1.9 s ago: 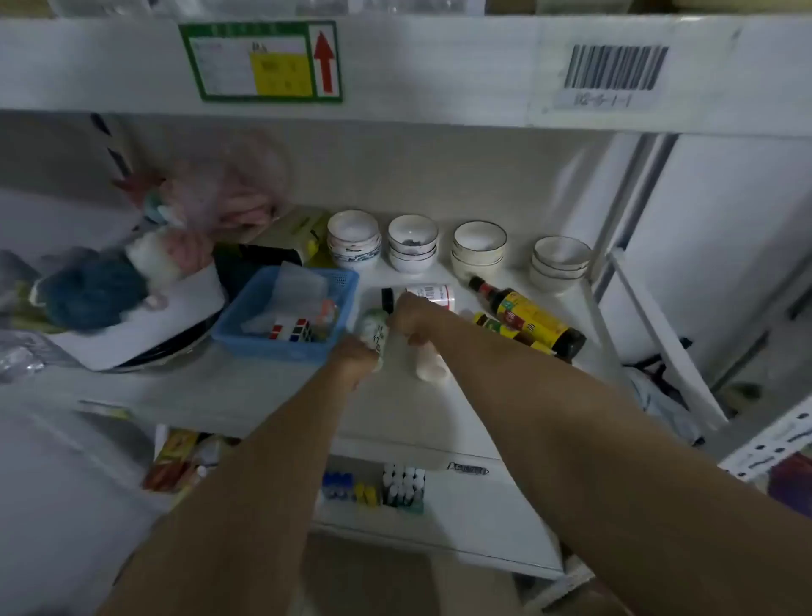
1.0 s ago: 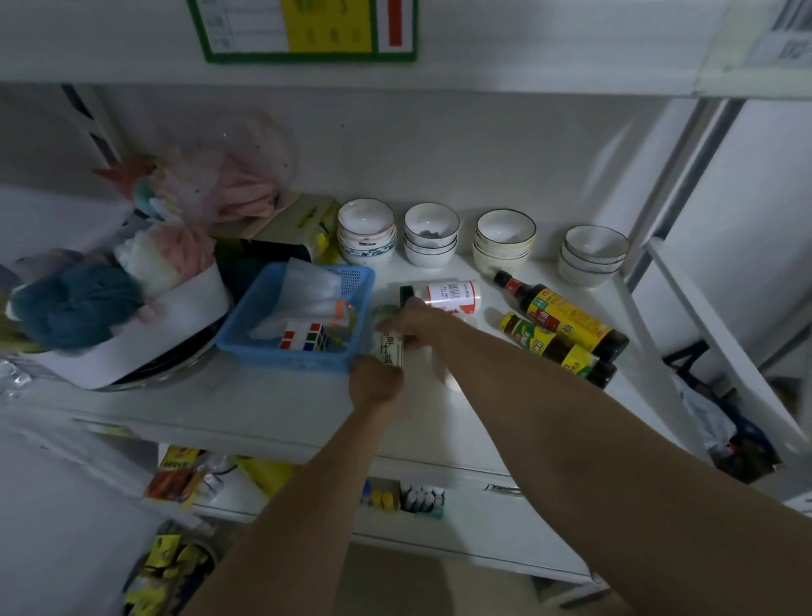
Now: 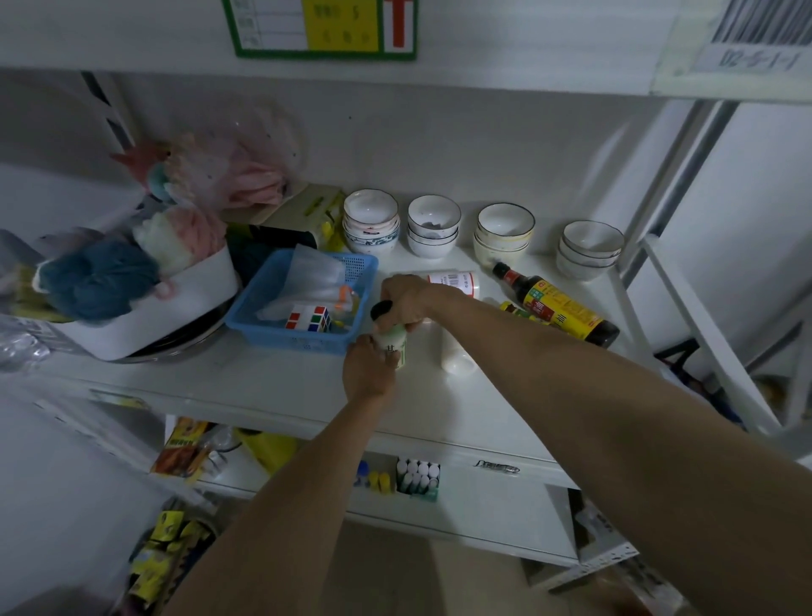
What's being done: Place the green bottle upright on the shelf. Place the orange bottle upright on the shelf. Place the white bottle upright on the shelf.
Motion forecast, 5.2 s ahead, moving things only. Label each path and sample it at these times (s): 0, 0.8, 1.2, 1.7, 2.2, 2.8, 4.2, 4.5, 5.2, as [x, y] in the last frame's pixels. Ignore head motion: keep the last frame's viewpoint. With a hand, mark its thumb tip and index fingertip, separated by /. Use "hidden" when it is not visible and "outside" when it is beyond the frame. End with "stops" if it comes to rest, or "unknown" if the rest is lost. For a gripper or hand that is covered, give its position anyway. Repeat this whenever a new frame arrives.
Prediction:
orange bottle with white cap: [455, 351] [470, 341] [461, 332] [457, 332] stops
white bottle with red label and black cap: [444, 286] [444, 286] [444, 286] [444, 286] [444, 286] [444, 286] [434, 295] [435, 289] [465, 276]
left hand: [396, 350]/[380, 349] [462, 340]/[435, 338] [477, 351]/[443, 345] [465, 358]/[445, 340] [456, 356]/[434, 335] [447, 349]/[439, 334] [417, 289]/[410, 289] [428, 283]/[421, 286] [455, 250]/[461, 248]
right hand: [376, 328]/[387, 307] [467, 311]/[467, 308] [454, 317]/[455, 308] [443, 316]/[452, 292] [425, 332]/[451, 307] [435, 301]/[465, 302] [442, 296]/[434, 263] [442, 295]/[437, 259] [462, 279]/[470, 250]

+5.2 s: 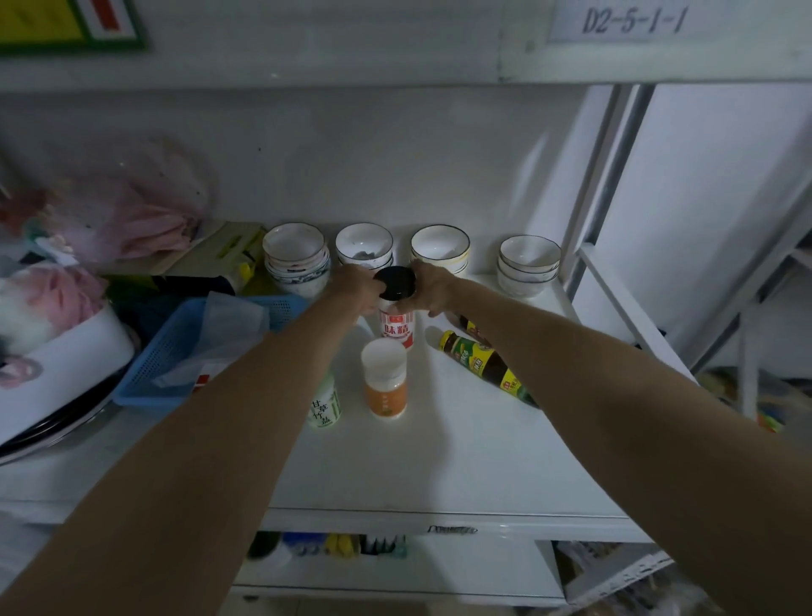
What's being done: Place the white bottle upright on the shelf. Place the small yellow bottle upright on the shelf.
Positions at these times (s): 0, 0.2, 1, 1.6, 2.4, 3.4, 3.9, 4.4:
small sauce bottle with yellow cap: [488, 366] [488, 366] [488, 366] [497, 353] [492, 342] [480, 333] stops
large dark sauce bottle with yellow label: [472, 328] [472, 328] [472, 328] [472, 328] [472, 328] [523, 339] [545, 349] [555, 316]
left hand: [380, 282]/[385, 281] [381, 286]/[384, 288] [482, 378]/[480, 377] [497, 365]/[468, 349] [481, 357]/[466, 357] unknown
right hand: [393, 314]/[401, 279] [397, 305]/[403, 274] [478, 344]/[477, 331] [465, 328]/[482, 332] [481, 321]/[489, 307] [496, 334]/[513, 325] [508, 343]/[532, 334] [535, 336]/[542, 321]

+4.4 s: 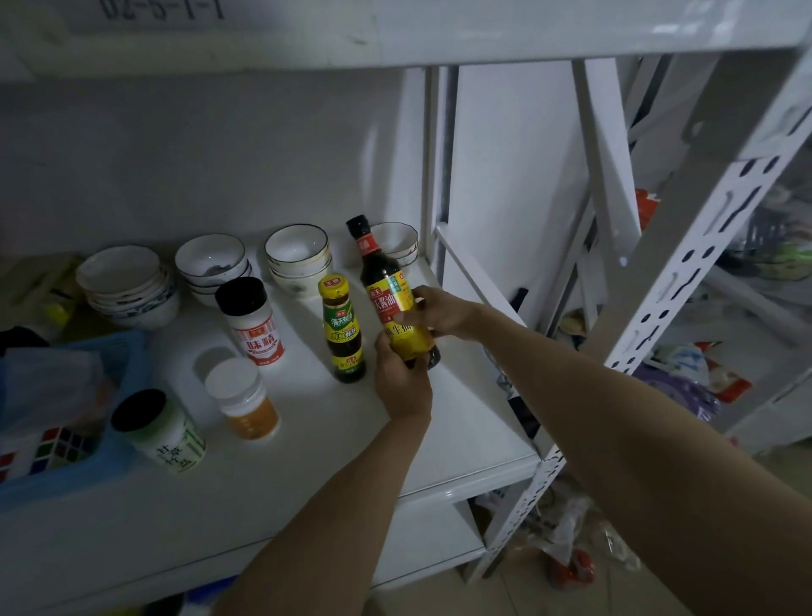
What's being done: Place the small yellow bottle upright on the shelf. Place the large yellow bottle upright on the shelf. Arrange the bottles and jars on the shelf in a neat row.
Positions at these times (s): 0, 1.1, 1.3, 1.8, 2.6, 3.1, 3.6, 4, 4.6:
green bottle with black cap: [160, 432] [160, 432] [160, 432] [160, 432] [165, 409] [173, 406] stops
orange bottle with white cap: [242, 399] [242, 399] [242, 399] [242, 399] [226, 387] stops
white bottle with red label and black cap: [251, 323] [251, 323] [251, 323] [251, 323] [251, 323] [251, 323] [258, 327] [279, 352] [279, 360]
left hand: [424, 348]/[389, 329] [400, 357]/[391, 346] [380, 374]/[384, 376] [203, 468]/[196, 480] [195, 430]/[175, 427] [211, 429]/[175, 427] [213, 430]/[174, 427] [226, 427]/[173, 421] [227, 429]/[170, 419]
right hand: [392, 321]/[403, 303] [391, 340]/[398, 310] [407, 356]/[419, 348] [265, 448]/[286, 391] [209, 426]/[245, 383] [248, 362]/[287, 320] [245, 365]/[272, 337] [267, 394]/[295, 362] [334, 398]/[345, 379]

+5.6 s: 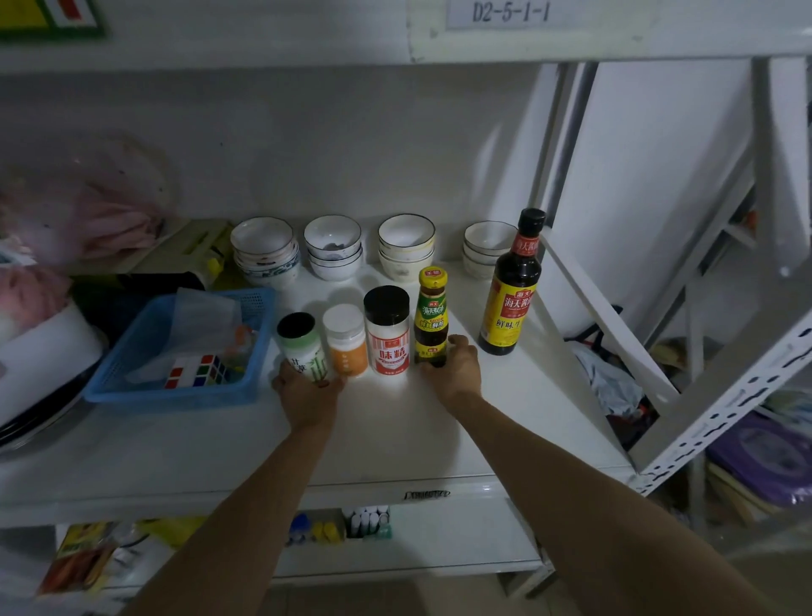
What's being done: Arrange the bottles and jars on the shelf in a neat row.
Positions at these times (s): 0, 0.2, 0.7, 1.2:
large dark sauce bottle with yellow label: [511, 288] [511, 288] [508, 291] [478, 301]
right hand: [423, 363]/[447, 341] [487, 361]/[515, 351] [476, 339]/[506, 326] [449, 353]/[479, 333]

